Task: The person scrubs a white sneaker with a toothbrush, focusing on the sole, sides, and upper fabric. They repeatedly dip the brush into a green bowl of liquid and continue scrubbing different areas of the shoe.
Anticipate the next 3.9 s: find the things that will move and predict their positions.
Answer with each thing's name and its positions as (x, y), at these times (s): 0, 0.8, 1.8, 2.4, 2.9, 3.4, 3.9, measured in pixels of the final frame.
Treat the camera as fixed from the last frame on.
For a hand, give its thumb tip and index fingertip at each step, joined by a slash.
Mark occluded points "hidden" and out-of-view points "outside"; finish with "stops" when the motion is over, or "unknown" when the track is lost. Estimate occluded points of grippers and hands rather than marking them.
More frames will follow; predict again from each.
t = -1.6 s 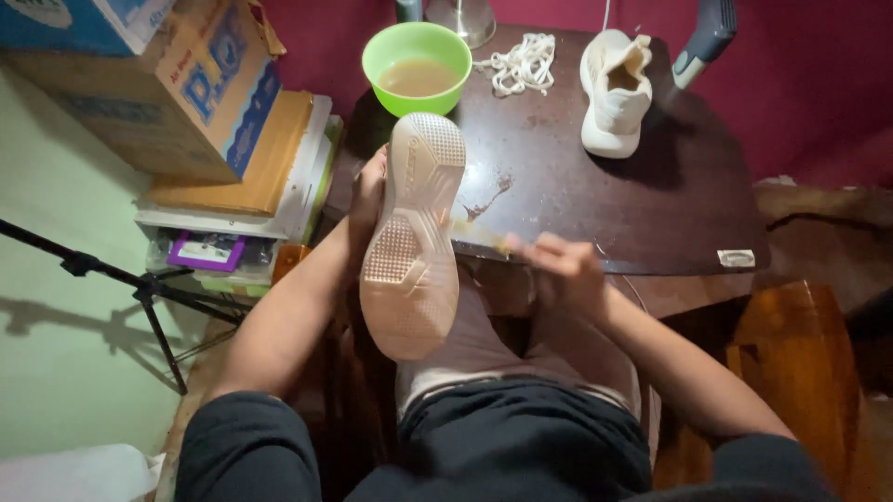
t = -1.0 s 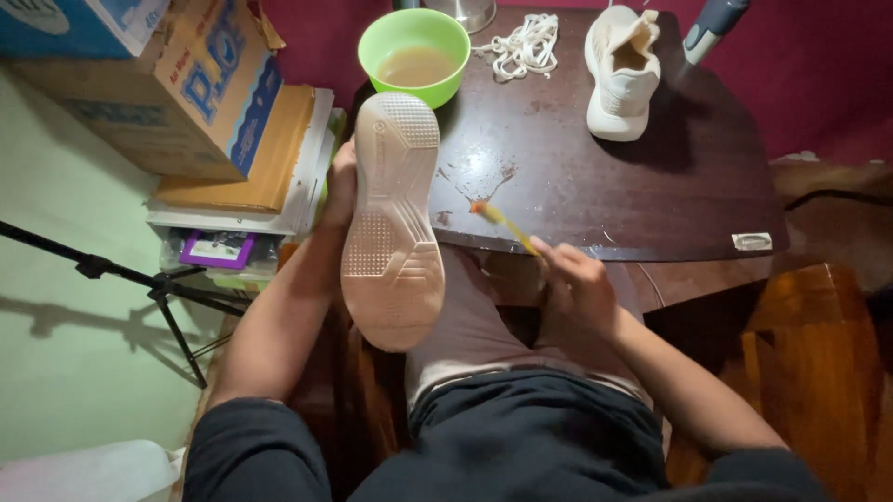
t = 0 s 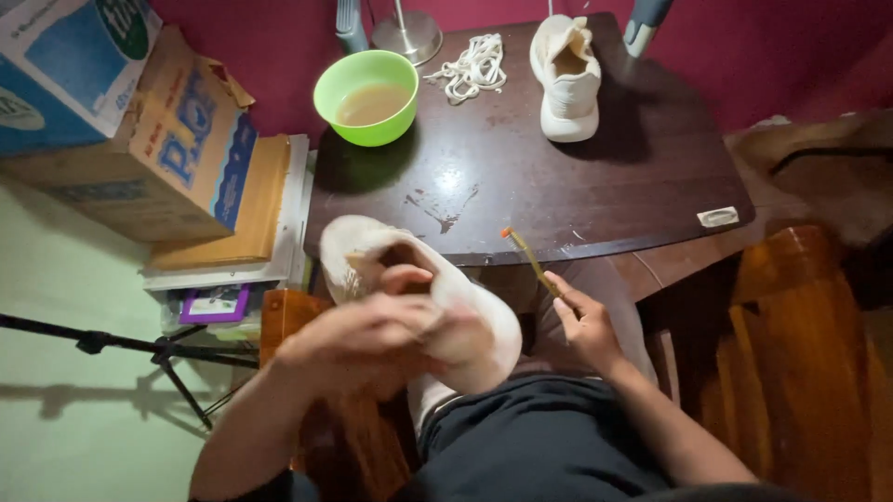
white knit sneaker: (423, 300) (464, 237) (442, 225) (441, 220) (440, 214) (439, 221) (435, 212)
yellow toothbrush: (530, 261) (540, 263) (484, 248) (449, 283) (530, 219) (444, 269) (513, 209)
left hand: (414, 322)/(437, 274) (440, 309)/(443, 315) (413, 278)/(396, 263) (407, 266)/(394, 254) (449, 294)/(447, 299) (449, 299)/(452, 301) (445, 286)/(440, 292)
right hand: (559, 300)/(547, 276) (569, 308)/(558, 277) (513, 295)/(500, 264) (481, 327)/(464, 305) (569, 280)/(552, 247) (482, 285)/(450, 262) (549, 260)/(534, 238)

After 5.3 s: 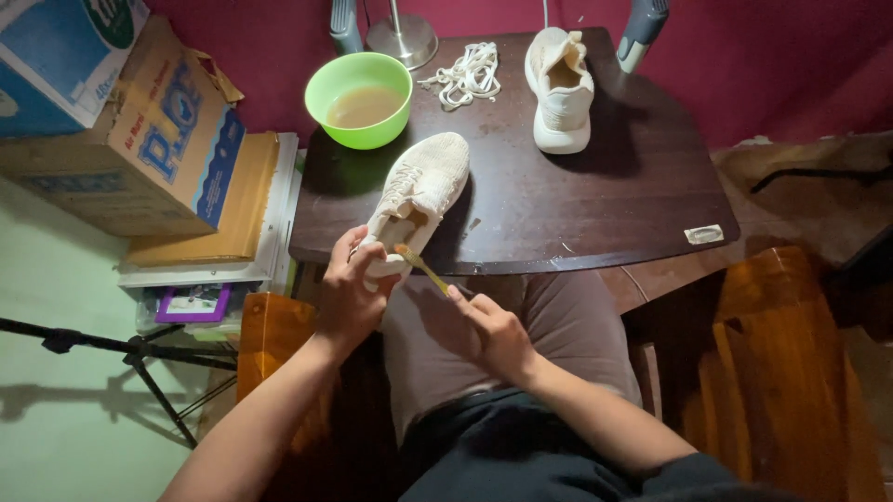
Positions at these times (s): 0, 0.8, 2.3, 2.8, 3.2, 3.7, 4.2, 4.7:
white knit sneaker: (417, 202) (420, 205) (423, 203) (420, 205) (425, 205) (429, 204) (427, 202) (434, 210)
yellow toothbrush: (428, 273) (474, 246) (436, 298) (437, 291) (461, 282) (444, 282) (441, 285) (472, 278)
left hand: (402, 277)/(382, 259) (407, 281)/(392, 241) (403, 270)/(369, 233) (420, 273)/(360, 229) (422, 277)/(368, 230) (425, 282)/(377, 236) (422, 287)/(382, 237) (421, 287)/(419, 262)
right hand: (468, 320)/(449, 291) (527, 297)/(494, 254) (502, 366)/(458, 312) (490, 361)/(456, 309) (501, 346)/(477, 296) (484, 345)/(461, 297) (478, 346)/(454, 300) (499, 297)/(461, 276)

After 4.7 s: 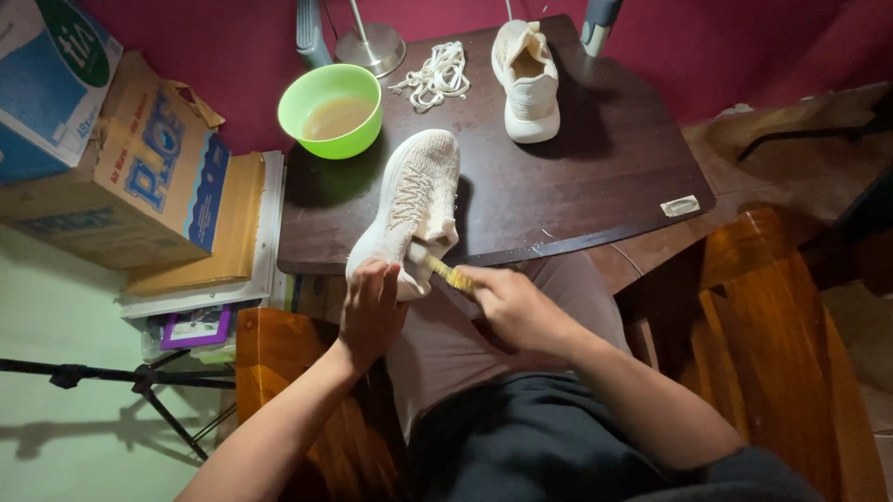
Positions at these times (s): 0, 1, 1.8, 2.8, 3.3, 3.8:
white knit sneaker: (410, 211) (425, 212) (420, 208) (395, 215) stops
yellow toothbrush: (446, 272) (448, 289) (456, 249) (434, 232) (456, 253) (451, 260)
left hand: (406, 287)/(399, 262) (418, 289)/(424, 276) (406, 282)/(415, 261) (395, 283)/(396, 241) (388, 285)/(392, 241) (394, 288)/(407, 249)
right hand: (474, 288)/(437, 271) (480, 298)/(461, 316) (477, 255)/(445, 252) (480, 243)/(481, 245) (496, 317)/(487, 274) (500, 317)/(472, 274)

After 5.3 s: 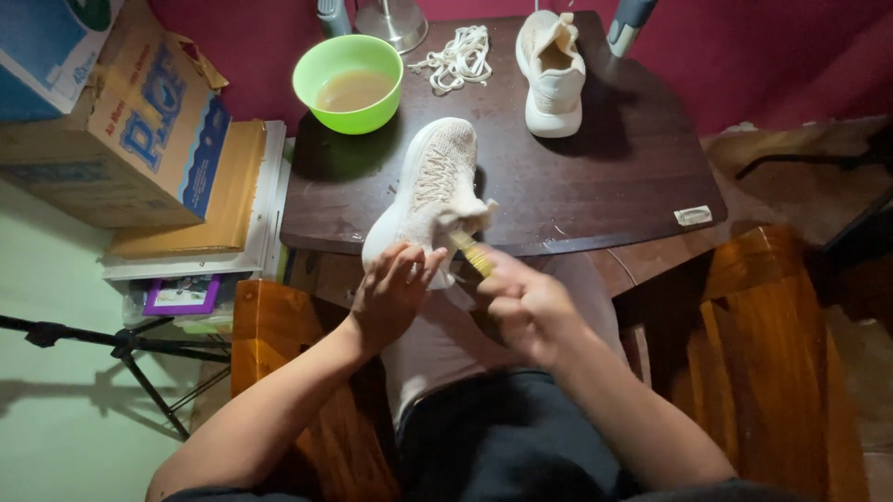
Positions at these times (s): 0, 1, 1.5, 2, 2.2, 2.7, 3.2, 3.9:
white knit sneaker: (428, 198) (414, 194) (407, 194) (412, 191) (410, 196) (407, 189) (410, 190) (414, 192)
yellow toothbrush: (474, 255) (466, 250) (519, 190) (523, 168) (495, 200) (452, 208) (443, 218) (444, 228)
left hand: (424, 270)/(446, 251) (395, 269)/(412, 237) (395, 265)/(397, 229) (394, 263)/(395, 226) (392, 266)/(396, 235) (365, 257)/(365, 240) (358, 258)/(345, 248) (377, 260)/(349, 248)
right hand: (499, 272)/(478, 249) (539, 269)/(531, 226) (547, 254)/(537, 221) (546, 224)/(536, 190) (518, 246)/(507, 216) (484, 251)/(464, 222) (482, 269)/(457, 237) (476, 259)/(452, 257)

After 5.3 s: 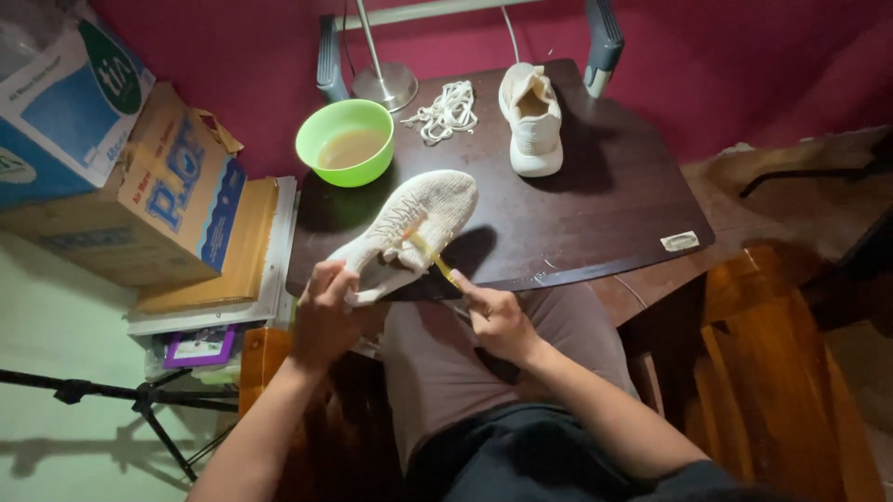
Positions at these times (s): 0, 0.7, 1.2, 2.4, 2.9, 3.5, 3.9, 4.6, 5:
white knit sneaker: (407, 234) (399, 235) (400, 237) (398, 234) (411, 244) (421, 250) (410, 249) stops
yellow toothbrush: (438, 262) (452, 219) (430, 248) (468, 208) (480, 205) (445, 277) (458, 245) (456, 275) (411, 321)
left hand: (378, 302)/(353, 293) (382, 294)/(379, 283) (378, 294)/(380, 289) (366, 288)/(365, 302) (379, 307)/(358, 288) (385, 292)/(367, 282) (366, 281)/(351, 269) (363, 274)/(350, 264) (370, 274)/(356, 268)
right hand: (472, 303)/(453, 274) (487, 256)/(465, 228) (470, 284)/(451, 257) (494, 253)/(481, 226) (507, 249)/(494, 224) (480, 312)/(463, 284) (497, 291)/(479, 261) (494, 320)/(473, 295) (456, 347)/(444, 314)

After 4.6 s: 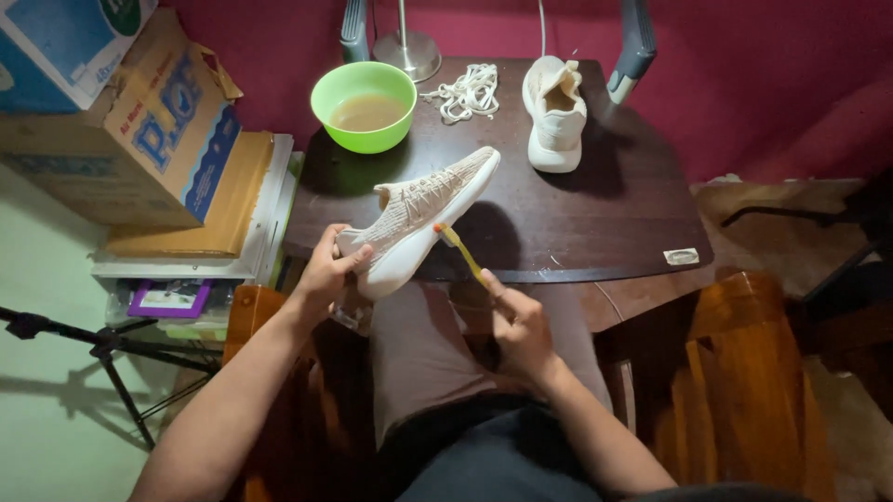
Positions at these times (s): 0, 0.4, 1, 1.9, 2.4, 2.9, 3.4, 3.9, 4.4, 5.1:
white knit sneaker: (419, 220) (420, 222) (421, 220) (420, 224) (415, 221) (411, 219) (416, 222) (415, 223) (414, 220) (400, 207)
yellow toothbrush: (466, 257) (416, 296) (433, 295) (485, 229) (526, 190) (534, 175) (431, 262) (447, 264) (483, 224) (410, 291)
left hand: (367, 243)/(354, 232) (375, 244)/(360, 236) (390, 246)/(360, 240) (376, 244)/(346, 235) (376, 244)/(347, 235) (374, 241)/(345, 232) (356, 227)/(350, 223) (369, 209)/(391, 233) (373, 208)/(386, 235) (362, 222)/(360, 227)
right hand: (498, 308)/(481, 280) (457, 329)/(451, 295) (463, 335)/(462, 336) (516, 280)/(496, 239) (546, 238)/(539, 208) (549, 219)/(544, 192) (461, 301)/(455, 303) (481, 304)/(460, 302) (507, 274)/(494, 241) (461, 314)/(440, 291)

